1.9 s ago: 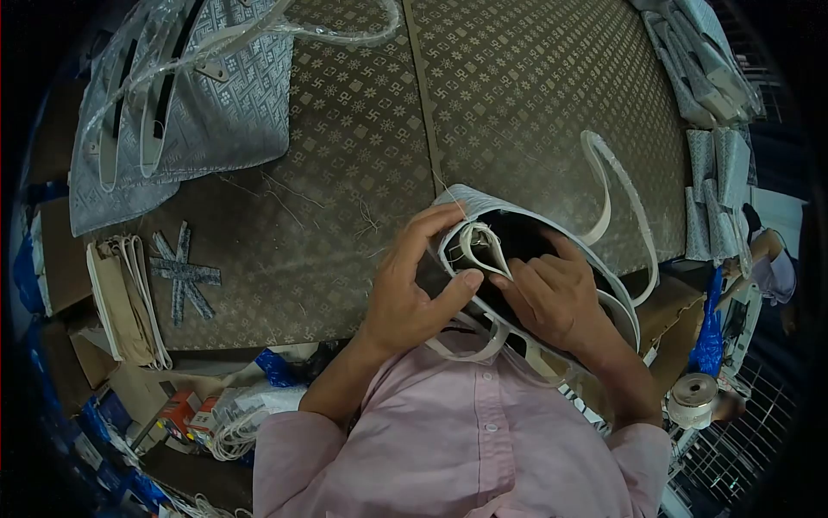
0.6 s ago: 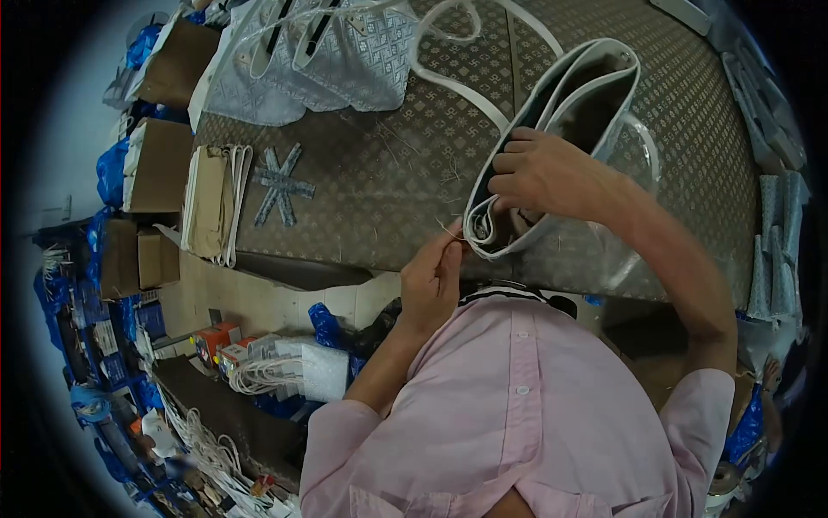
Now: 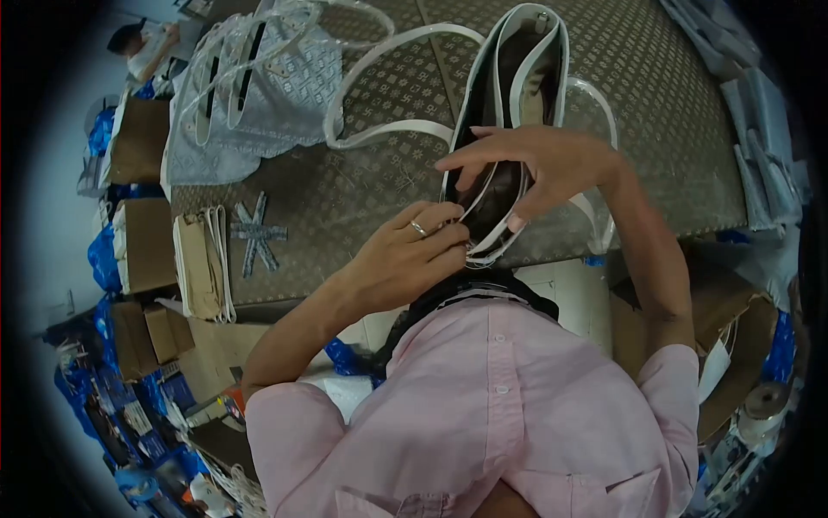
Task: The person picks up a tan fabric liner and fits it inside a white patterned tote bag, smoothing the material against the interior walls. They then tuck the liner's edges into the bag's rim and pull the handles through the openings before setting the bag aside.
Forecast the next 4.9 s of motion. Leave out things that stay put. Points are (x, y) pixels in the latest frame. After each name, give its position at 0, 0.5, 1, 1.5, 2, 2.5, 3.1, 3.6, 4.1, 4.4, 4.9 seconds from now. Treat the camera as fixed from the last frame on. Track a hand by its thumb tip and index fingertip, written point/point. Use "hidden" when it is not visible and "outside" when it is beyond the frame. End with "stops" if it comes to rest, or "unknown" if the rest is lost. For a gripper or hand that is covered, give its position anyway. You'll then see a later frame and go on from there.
white patterned tote bag: (505, 129) (488, 146) (489, 152) (508, 151) (516, 152) (501, 127) (494, 136) (487, 133) (489, 115) (491, 96) (497, 124)
tan fabric liner: (520, 117) (499, 145) (496, 148) (515, 149) (522, 149) (505, 122) (501, 133) (493, 130) (496, 111) (499, 96) (508, 119)
left hand: (449, 258)/(462, 248) (441, 255)/(451, 246) (447, 270)/(460, 251) (461, 273)/(453, 255) (466, 277)/(453, 258) (497, 269)/(470, 256) (447, 242)/(480, 218) (449, 237)/(478, 210) (458, 237)/(490, 214) (450, 227)/(484, 207) (480, 48)/(486, 20)
right hand: (513, 230)/(449, 170) (532, 174)/(529, 167) (523, 165)/(524, 154) (543, 158)/(547, 151) (545, 150)/(547, 153) (528, 111)/(534, 105) (468, 271)/(479, 247) (448, 257)/(464, 243) (458, 254)/(468, 249) (453, 256)/(469, 251) (467, 273)/(481, 264)

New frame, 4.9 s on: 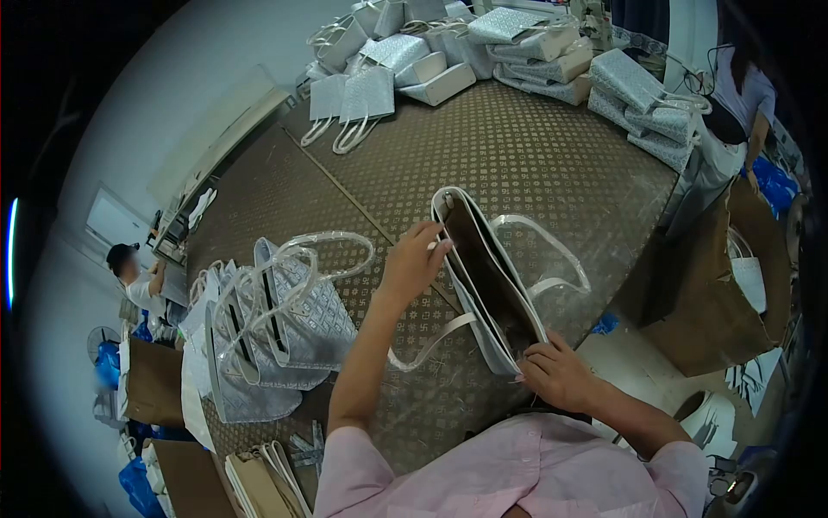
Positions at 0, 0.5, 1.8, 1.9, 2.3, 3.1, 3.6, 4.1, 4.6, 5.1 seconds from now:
white patterned tote bag: (484, 285) (484, 313) (495, 320) (494, 321) (487, 330) (493, 327) (487, 326) (497, 323) (491, 322) (480, 325)
tan fabric liner: (488, 278) (487, 301) (493, 312) (494, 313) (482, 319) (490, 317) (483, 319) (495, 316) (489, 316) (480, 318)
left hand: (448, 245)/(441, 224) (416, 248)/(420, 244) (408, 329)/(407, 307) (468, 348)/(476, 319) (474, 351)/(485, 326) (474, 348)/(485, 329) (474, 350)/(488, 331) (481, 353)/(500, 335) (498, 350)/(518, 331) (498, 350)/(514, 332)
right hand: (520, 381)/(525, 370) (553, 384)/(569, 377) (569, 309)/(564, 295) (570, 309)/(563, 299) (571, 308)/(564, 300) (576, 309)/(568, 305) (575, 312)/(567, 306) (574, 314)/(566, 309) (552, 328)/(539, 322) (532, 332)/(525, 328)

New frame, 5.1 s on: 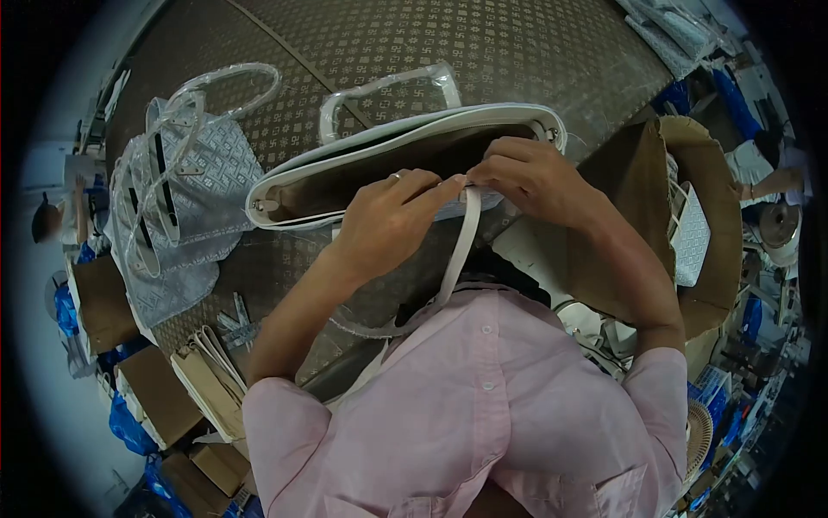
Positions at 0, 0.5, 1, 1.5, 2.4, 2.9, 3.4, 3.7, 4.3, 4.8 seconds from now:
white patterned tote bag: (408, 166) (369, 179) (359, 188) (354, 192) (429, 174) (423, 176) (421, 177) (415, 160) (414, 151) (480, 134)
tan fabric liner: (408, 155) (365, 168) (356, 177) (352, 182) (433, 151) (422, 155) (418, 153) (418, 137) (430, 125) (463, 120)
left hand: (434, 205)/(459, 182) (361, 220)/(367, 187) (332, 227)/(328, 199) (311, 237)/(318, 213) (347, 205)/(345, 204) (356, 206)/(345, 206) (320, 206)/(303, 207) (318, 162)/(307, 170) (404, 143)/(397, 130) (430, 146)/(424, 110)
right hand: (485, 185)/(476, 177) (458, 187)/(448, 165) (393, 206)/(383, 187) (419, 208)/(363, 207) (369, 216)/(389, 208) (392, 214)/(413, 203) (496, 193)/(527, 190) (494, 179)/(523, 185) (496, 240)/(502, 209) (408, 291)/(373, 272)

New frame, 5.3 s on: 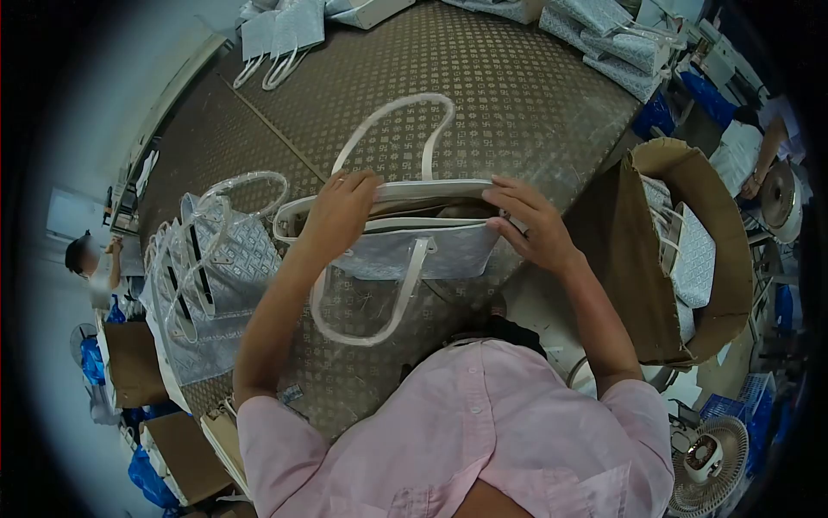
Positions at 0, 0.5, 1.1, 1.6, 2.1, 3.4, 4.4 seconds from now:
white patterned tote bag: (411, 227) (393, 232) (387, 232) (387, 231) (389, 232) (395, 231) (373, 235)
tan fabric liner: (411, 208) (390, 217) (385, 219) (386, 220) (386, 219) (393, 223) (371, 222)
left hand: (378, 199)/(381, 186) (399, 251)/(404, 222) (398, 248)/(402, 224) (402, 250)/(406, 234) (449, 248)/(446, 237) (491, 251)/(478, 238) (356, 250)/(359, 225)
right hand: (493, 221)/(487, 196) (466, 243)/(448, 225) (469, 240)/(446, 231) (472, 245)/(450, 231) (479, 242)/(470, 224) (504, 246)/(496, 233) (419, 243)/(401, 224)

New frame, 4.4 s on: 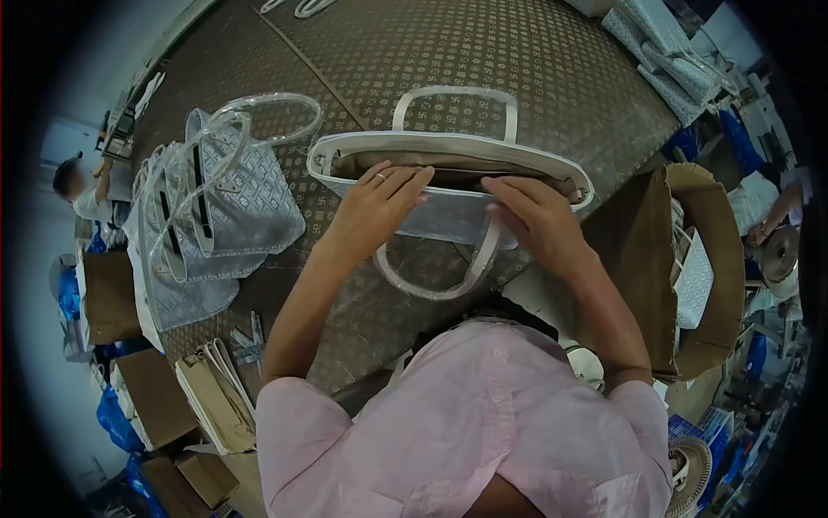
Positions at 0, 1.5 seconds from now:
white patterned tote bag: (449, 185) (476, 190)
tan fabric liner: (450, 170) (477, 169)
left hand: (419, 198)/(431, 170) (407, 201)/(407, 203)
right hand: (501, 207)/(492, 181) (496, 216)/(502, 207)

